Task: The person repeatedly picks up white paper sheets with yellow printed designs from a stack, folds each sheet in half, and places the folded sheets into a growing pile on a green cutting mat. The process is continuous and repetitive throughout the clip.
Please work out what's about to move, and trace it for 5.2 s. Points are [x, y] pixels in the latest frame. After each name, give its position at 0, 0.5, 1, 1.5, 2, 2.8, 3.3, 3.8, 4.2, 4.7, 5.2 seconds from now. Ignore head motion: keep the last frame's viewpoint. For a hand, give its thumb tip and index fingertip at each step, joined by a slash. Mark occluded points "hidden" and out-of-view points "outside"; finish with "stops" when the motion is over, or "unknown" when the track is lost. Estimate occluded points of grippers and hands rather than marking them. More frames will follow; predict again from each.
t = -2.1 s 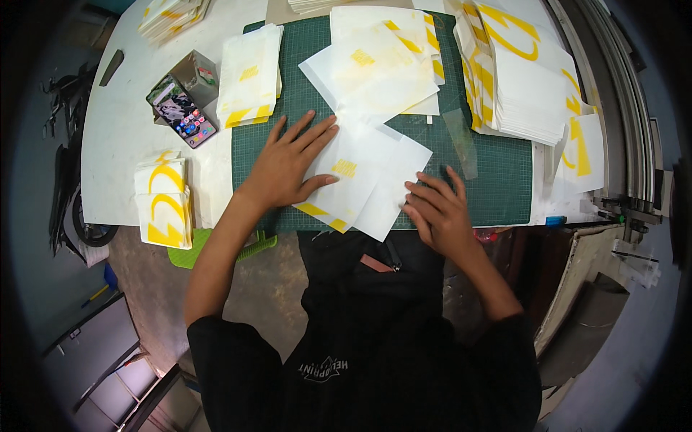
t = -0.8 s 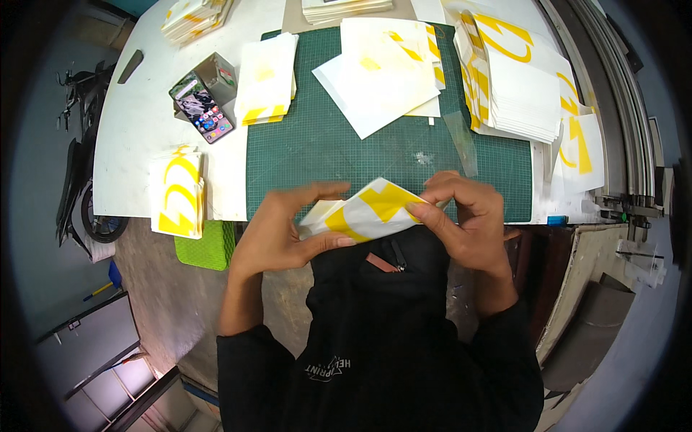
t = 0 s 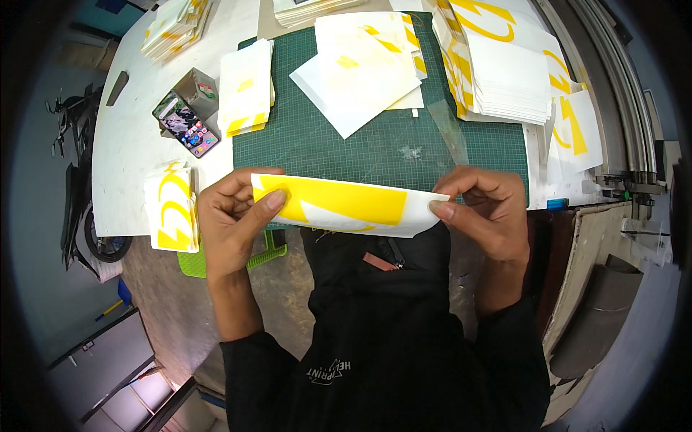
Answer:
white paper sheet with yellow print: [348, 205] [346, 210] [337, 213] [342, 224] [349, 213] [345, 214] [346, 217] [356, 221] [360, 219] [369, 215] [359, 208]
left hand: [278, 194]/[276, 171] [276, 201]/[272, 176] [267, 212]/[257, 182] [307, 206]/[293, 166] [352, 209]/[345, 200] [355, 211]/[348, 205] [361, 207]/[355, 200] [383, 219]/[375, 212] [379, 218]/[375, 212] [345, 221]/[346, 215] [359, 213]/[363, 196]
right hand: [436, 209]/[435, 202] [424, 200]/[421, 197] [417, 206]/[418, 201] [407, 219]/[408, 211] [388, 222]/[400, 215] [379, 225]/[393, 215] [388, 221]/[398, 210] [396, 209]/[396, 195] [394, 204]/[397, 198] [417, 194]/[420, 192] [411, 194]/[416, 192]

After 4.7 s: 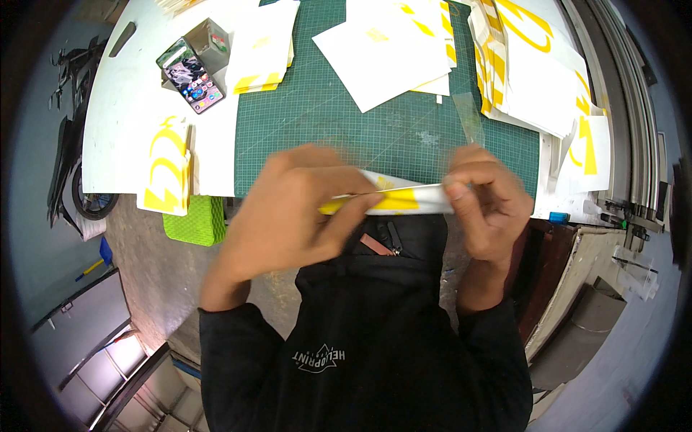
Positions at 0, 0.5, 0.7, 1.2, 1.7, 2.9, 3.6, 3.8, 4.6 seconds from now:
white paper sheet with yellow print: [384, 197] [374, 187] [387, 195] [422, 161] [443, 159] [333, 147] [374, 138] [375, 137] [373, 154]
left hand: [360, 199]/[363, 194] [382, 194]/[389, 176] [411, 196]/[420, 188] [262, 179]/[268, 168] [376, 121]/[376, 117] [286, 111]/[282, 111] [320, 189]/[315, 174] [327, 161]/[315, 146] [352, 186]/[353, 170]
right hand: [444, 183]/[447, 181] [438, 182]/[443, 180] [435, 188]/[440, 184] [509, 172]/[511, 170] [537, 151]/[528, 147] [483, 195]/[481, 180] [450, 185]/[452, 170] [420, 159]/[429, 151] [402, 186]/[395, 170]

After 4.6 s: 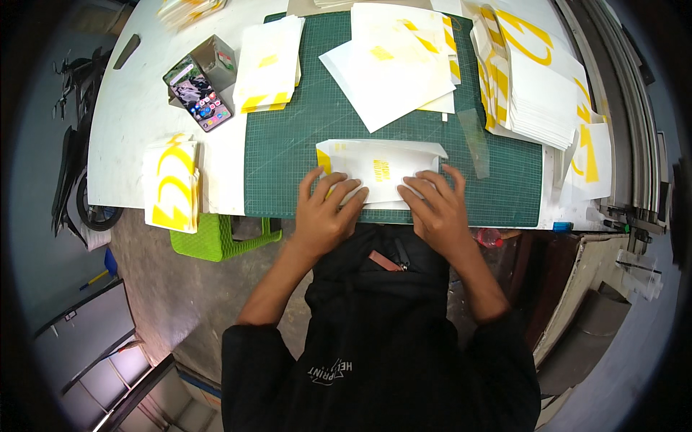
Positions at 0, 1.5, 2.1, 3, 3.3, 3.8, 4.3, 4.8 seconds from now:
left hand: [360, 204]/[361, 189] [369, 234]/[359, 192] [409, 241]/[391, 190] [410, 247]/[392, 196] stops
right hand: [409, 203]/[403, 187] [409, 227]/[412, 198] [410, 229]/[414, 199] [365, 149]/[359, 133] [399, 166]/[396, 150] [422, 161]/[421, 142] [443, 165]/[436, 150] [446, 172]/[433, 146]

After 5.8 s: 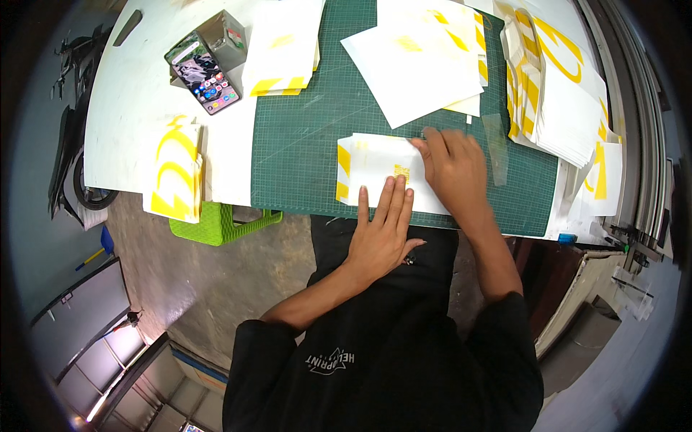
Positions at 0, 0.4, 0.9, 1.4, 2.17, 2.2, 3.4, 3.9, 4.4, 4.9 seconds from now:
clear plastic scraper strip: [496, 149] [496, 149] [496, 149] [496, 149] [496, 149] [496, 149] [496, 149] [496, 149] [496, 149] [505, 178]
left hand: [420, 244]/[407, 191] [421, 244]/[408, 192] [420, 244]/[407, 193] [419, 245]/[406, 196] [384, 216]/[383, 193] [382, 214]/[381, 192] [379, 199]/[364, 143] [379, 197]/[364, 140] [377, 196]/[363, 141] [359, 188]/[363, 136]
right hand: [410, 146]/[430, 141] [403, 139]/[425, 135] [447, 169]/[450, 157] [387, 179]/[383, 155] [379, 182]/[377, 143] [378, 182]/[378, 143] [443, 183]/[455, 146] [414, 168]/[434, 134] [456, 216]/[483, 187] [489, 164]/[503, 156]

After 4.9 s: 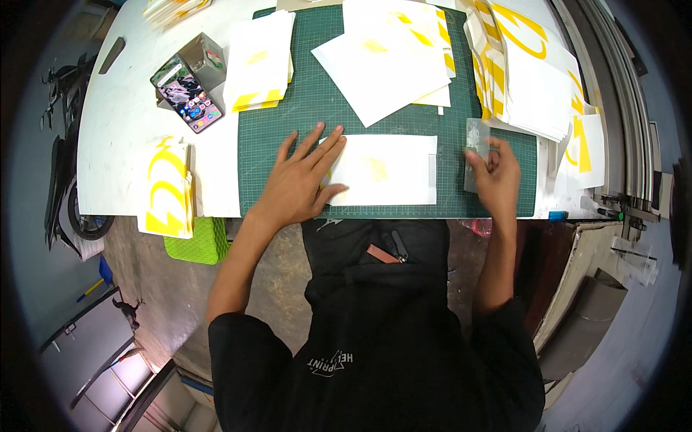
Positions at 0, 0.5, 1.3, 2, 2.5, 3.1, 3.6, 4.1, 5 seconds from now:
white paper sheet with yellow print: [378, 170] [379, 170] [381, 170] [373, 169] [373, 172] [376, 171] [390, 239] [311, 136] [261, 59]
white paper sheet with yellow print: [378, 68] [378, 68] [378, 68] [378, 68] [378, 68] [378, 68] [378, 68] [378, 68] [353, 152]
clear plastic scraper strip: [476, 153] [373, 178] [489, 200] [445, 187] [472, 172] [460, 143] [464, 146] stops
left hand: [343, 190]/[341, 138] [344, 206]/[336, 129] [370, 181]/[351, 120] [375, 203]/[370, 167] [347, 190]/[335, 154] [374, 212]/[366, 166] [336, 247]/[351, 236] [237, 161]/[213, 149] [330, 174]/[314, 146]
right hand: [467, 151]/[480, 142] [372, 158]/[384, 155] [491, 200]/[497, 195] [448, 195]/[452, 179] [461, 182]/[466, 169] [470, 152]/[487, 135] [475, 177]/[417, 146] [329, 138]/[329, 114] [361, 202]/[373, 166]

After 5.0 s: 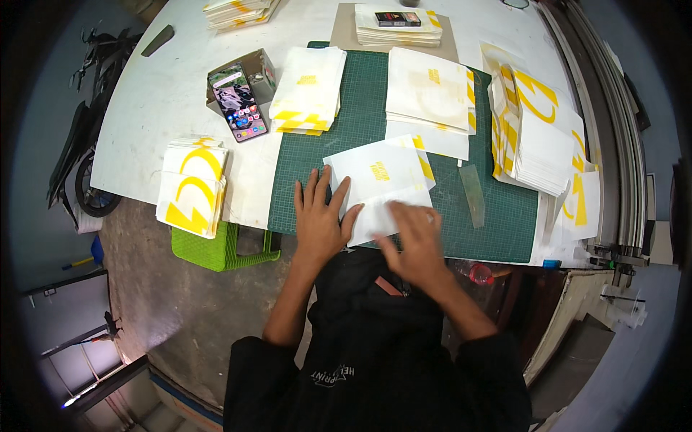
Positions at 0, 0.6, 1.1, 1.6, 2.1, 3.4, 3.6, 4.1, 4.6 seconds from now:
white paper sheet with yellow print: [378, 189] [384, 190] [400, 170] [410, 160] [407, 165] [426, 193] [427, 194] [424, 220] [404, 198]
left hand: [354, 206]/[344, 179] [374, 221]/[344, 176] [385, 219]/[358, 173] unknown
right hand: [380, 235]/[395, 204] [423, 191]/[451, 185] [432, 158]/[449, 157] [440, 163]/[454, 160] [433, 170]/[448, 171] [471, 204]/[454, 198] [470, 201]/[450, 196] [464, 254]/[454, 212] [442, 205]/[445, 175]

